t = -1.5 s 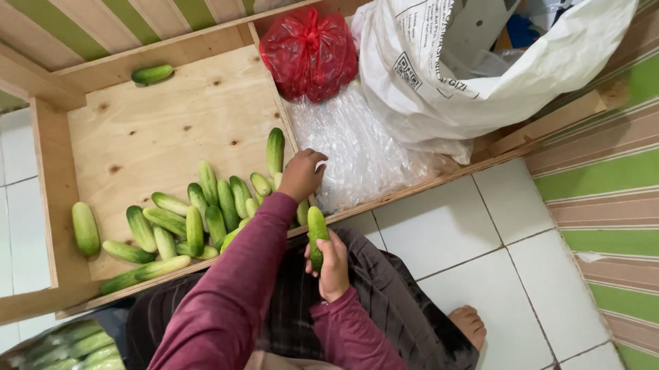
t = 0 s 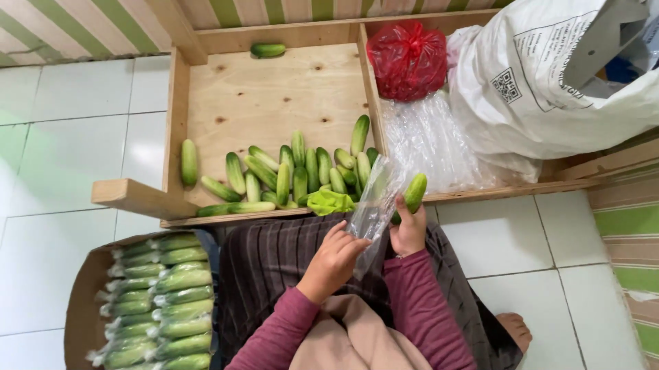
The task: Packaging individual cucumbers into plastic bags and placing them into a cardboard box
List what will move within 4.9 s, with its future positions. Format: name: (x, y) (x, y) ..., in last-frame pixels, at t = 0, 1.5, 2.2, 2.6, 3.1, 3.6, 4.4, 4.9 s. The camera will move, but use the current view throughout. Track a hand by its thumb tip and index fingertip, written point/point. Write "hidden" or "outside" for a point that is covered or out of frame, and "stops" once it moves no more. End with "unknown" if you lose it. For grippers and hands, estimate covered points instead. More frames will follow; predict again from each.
green cucumber: (413, 195) (372, 252) (340, 270) (323, 278) (343, 276) (315, 254) (308, 253) (309, 260)
clear plastic bag: (375, 206) (323, 258) (332, 269) (326, 284) (356, 259) (296, 210) (309, 213) (314, 218)
left hand: (362, 246)/(369, 242) (333, 267)/(317, 239) (352, 283)/(342, 266) (354, 289)/(342, 267) (355, 284)/(348, 259) (328, 265)/(316, 233) (330, 263)/(315, 235) (330, 269)/(320, 246)
right hand: (395, 195)/(402, 195) (385, 260)/(393, 237) (329, 294)/(340, 259) (335, 283)/(334, 275) (367, 275)/(373, 237) (340, 263)/(343, 256) (328, 272)/(328, 259) (325, 281)/(327, 269)

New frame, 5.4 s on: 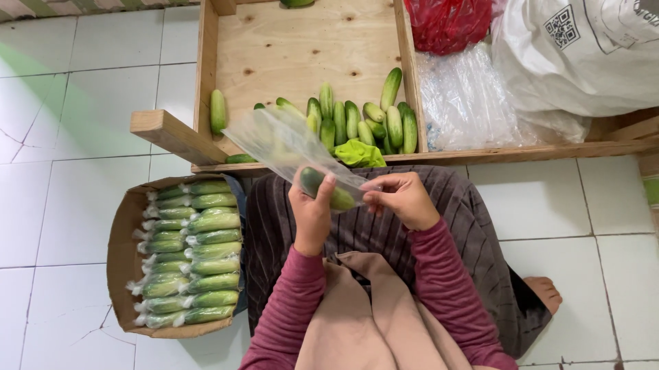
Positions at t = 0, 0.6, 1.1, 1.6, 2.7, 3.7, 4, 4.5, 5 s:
green cucumber: (326, 190) (350, 189) (361, 199) (340, 185) (338, 187) (338, 177) (344, 181) (337, 198) (366, 208)
clear plastic bag: (293, 156) (369, 156) (388, 170) (342, 144) (328, 139) (314, 139) (323, 147) (318, 170) (385, 183)
left hand: (329, 174)/(325, 178) (377, 189)/(364, 187) (383, 207)/(374, 203) (359, 168)/(356, 159) (326, 153)/(345, 157) (345, 164)/(334, 160) (334, 161)/(340, 146) (300, 140)/(317, 164) (385, 189)/(371, 215)
right hand: (362, 198)/(362, 190) (382, 171)/(385, 171) (399, 172)/(400, 160) (385, 169)/(375, 161) (340, 190)/(344, 187) (342, 193)/(350, 173) (351, 188)/(354, 171) (346, 209)/(345, 189) (375, 185)/(387, 156)

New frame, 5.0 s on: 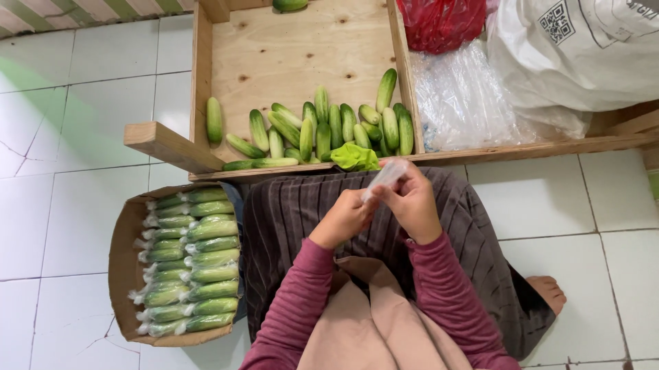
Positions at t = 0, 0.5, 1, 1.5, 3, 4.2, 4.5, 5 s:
green cucumber: (362, 211) (362, 208) (362, 204) (393, 204) (366, 212) (363, 215) (360, 215) (353, 224)
clear plastic bag: (381, 185) (379, 192) (371, 191) (392, 201) (364, 203) (362, 208) (359, 208) (353, 218)
left hand: (381, 191)/(368, 218) (367, 211)/(363, 208) (361, 200)/(359, 188) (361, 182)/(357, 177) (371, 189)/(361, 179) (364, 201)/(358, 192) (360, 191)/(356, 183) (357, 187)/(353, 180)
right hand: (370, 187)/(381, 159) (398, 177)/(394, 169) (400, 184)/(398, 179) (380, 175)/(380, 170) (371, 175)/(369, 175) (361, 192)/(362, 196) (361, 186)/(362, 195) (364, 187)/(359, 191)

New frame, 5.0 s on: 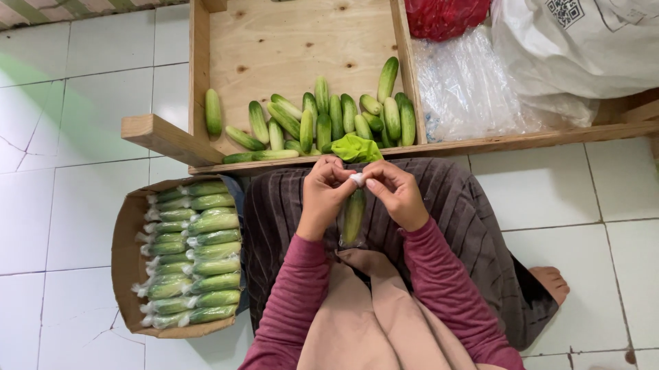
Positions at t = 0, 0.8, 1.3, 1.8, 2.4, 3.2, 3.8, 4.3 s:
green cucumber: (353, 216) (368, 215) (361, 216) (365, 210) (325, 196) (208, 206) (211, 201) (215, 208)
clear plastic bag: (353, 210) (368, 210) (361, 210) (365, 205) (320, 193) (204, 207) (207, 202) (211, 208)
left hand: (358, 178)/(353, 171) (369, 194)/(370, 180) (365, 187)/(362, 177) (356, 174)/(348, 170) (274, 185)/(266, 173) (216, 220)/(177, 224) (219, 222)/(182, 216) (207, 230)/(173, 226)
right hand: (364, 178)/(359, 183) (372, 188)/(377, 183) (362, 187)/(369, 184) (370, 163)/(358, 163) (318, 212)/(313, 191) (206, 213)/(204, 199) (217, 208)/(214, 203) (211, 212)/(215, 202)

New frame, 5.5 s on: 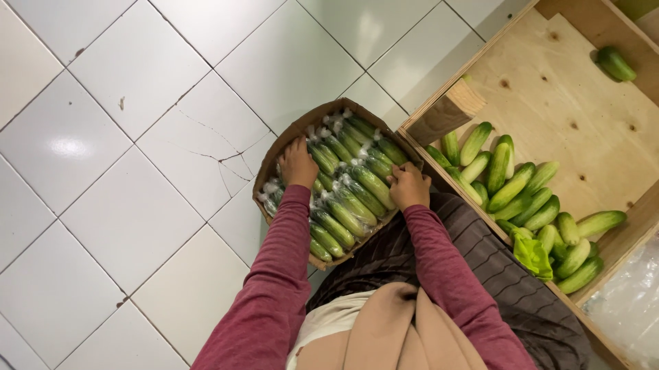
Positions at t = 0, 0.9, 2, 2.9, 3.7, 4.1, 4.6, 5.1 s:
lime green cloth: (532, 255) (532, 255) (522, 238) (532, 242) (516, 242) (557, 259) (541, 256) (545, 249)
pale green cucumber: (546, 238) (546, 238) (546, 238) (546, 238) (551, 230) (508, 221) (498, 218) (487, 227)
left hand: (308, 156)/(303, 137) (385, 179)/(395, 163) (552, 241)/(562, 240) (565, 255)/(569, 256) (562, 236)/(558, 228) (513, 242)/(528, 227) (498, 233)/(507, 237) (513, 222)/(516, 233)
right hand: (389, 177)/(392, 168) (403, 183)/(405, 170) (508, 248)/(520, 239) (548, 259)/(579, 256) (505, 246)/(522, 237) (557, 267)/(574, 269) (541, 265)/(536, 255) (553, 255)/(554, 249)

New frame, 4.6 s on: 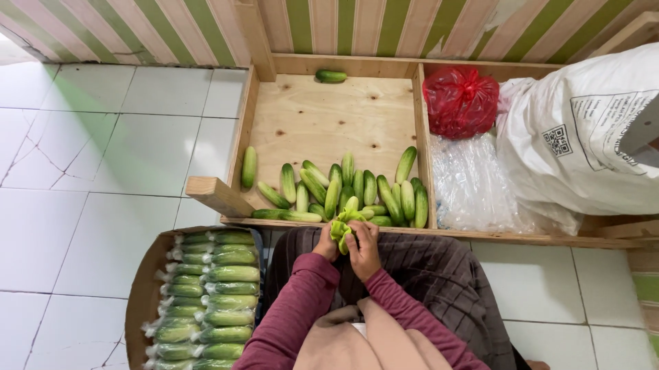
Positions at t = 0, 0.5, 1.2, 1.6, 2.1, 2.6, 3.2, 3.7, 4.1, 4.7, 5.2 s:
lime green cloth: (348, 226) (352, 219) (339, 210) (350, 204) (339, 208) (338, 212) (346, 206) (343, 211) (340, 219) (349, 220) (343, 229)
pale green cucumber: (349, 212) (349, 223) (338, 215) (347, 220) (340, 214) (337, 217) (347, 217) (345, 217) (342, 220) (348, 220) (345, 226)
left hand: (343, 226)/(350, 223) (343, 211)/(354, 216) (343, 211)/(350, 213) (344, 210)/(351, 212) (336, 210)/(345, 207) (338, 209)/(349, 206) (343, 209)/(351, 208) (344, 208)/(352, 207) (343, 209)/(351, 208) (344, 215)/(353, 216) (344, 214)/(352, 212)
right hand: (348, 233)/(346, 228) (356, 218)/(356, 214) (334, 226)/(337, 206) (346, 218)/(350, 200) (339, 221)/(342, 202) (343, 230)/(345, 210) (349, 223)/(349, 202) (349, 229)/(344, 207) (345, 240)/(340, 218) (353, 236)/(351, 214) (353, 237)/(348, 216)

